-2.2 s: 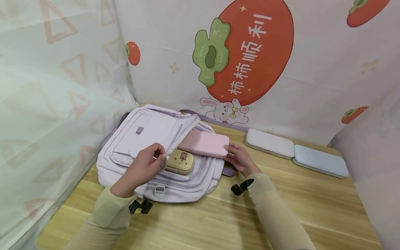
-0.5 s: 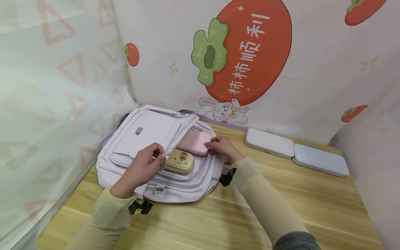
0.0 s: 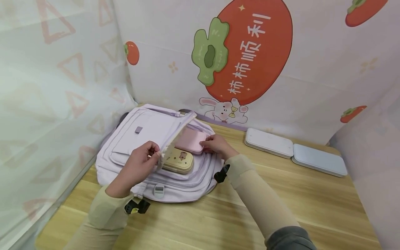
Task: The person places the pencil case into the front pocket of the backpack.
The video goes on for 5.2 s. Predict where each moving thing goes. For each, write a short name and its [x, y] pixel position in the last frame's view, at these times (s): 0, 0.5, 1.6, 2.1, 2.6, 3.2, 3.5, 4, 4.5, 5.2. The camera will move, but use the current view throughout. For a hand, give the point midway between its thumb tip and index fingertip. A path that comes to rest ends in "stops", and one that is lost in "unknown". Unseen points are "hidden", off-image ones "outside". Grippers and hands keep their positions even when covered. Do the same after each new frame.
white pencil case: [269, 142] [269, 142] [269, 142] [269, 142] [269, 142] [269, 142] [269, 142] [269, 142] [267, 141] [260, 141]
right hand: [202, 144] [199, 144] [196, 143] [221, 140] [247, 138] [274, 138] [281, 141] [285, 143] [284, 145] [275, 149]

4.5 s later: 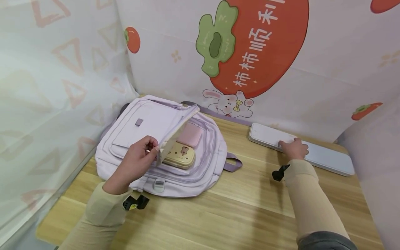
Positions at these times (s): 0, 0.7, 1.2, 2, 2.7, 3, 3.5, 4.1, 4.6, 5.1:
white pencil case: [273, 138] [266, 138] [266, 139] [266, 142] [266, 148] [267, 152] [269, 158] stops
right hand: [290, 142] [280, 147] [282, 145] [283, 146] [284, 152] [286, 155] [290, 160] [292, 160] [290, 163] [294, 165]

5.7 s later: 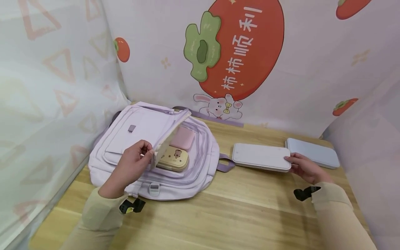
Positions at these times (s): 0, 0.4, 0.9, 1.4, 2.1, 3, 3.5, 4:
white pencil case: [261, 157] [261, 158] [263, 154] [257, 148] [242, 148] [217, 150] [205, 152] [196, 154]
right hand: [286, 158] [285, 160] [288, 157] [283, 152] [268, 153] [244, 154] [231, 153] [222, 155]

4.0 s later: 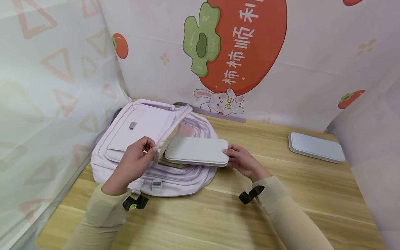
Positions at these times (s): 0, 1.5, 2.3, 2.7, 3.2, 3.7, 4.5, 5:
white pencil case: [197, 151] [185, 152] [183, 150] [181, 150] [179, 151] [178, 152] stops
left hand: [154, 149] [163, 154] [164, 155] [165, 155] [165, 157] [165, 157] [164, 158] [163, 161]
right hand: [224, 151] [201, 153] [193, 151] [190, 151] [187, 150] [184, 149] [195, 150] [216, 150]

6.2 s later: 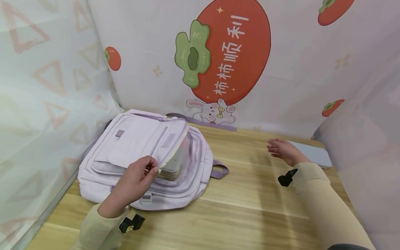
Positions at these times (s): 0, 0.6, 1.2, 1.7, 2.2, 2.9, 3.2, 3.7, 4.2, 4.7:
light blue pencil case: [308, 153] [308, 153] [308, 153] [302, 151] [302, 151] [298, 151] [294, 151] [291, 153] [287, 156] [285, 158]
right hand: [270, 141] [296, 143] [310, 153] [316, 154] [309, 153] [299, 154] [295, 155] [292, 156] [288, 159] [286, 162]

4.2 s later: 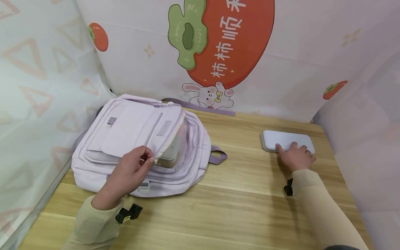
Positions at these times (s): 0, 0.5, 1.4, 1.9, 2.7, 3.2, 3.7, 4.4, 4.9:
right hand: [288, 146] [286, 149] [311, 150] [310, 151] stops

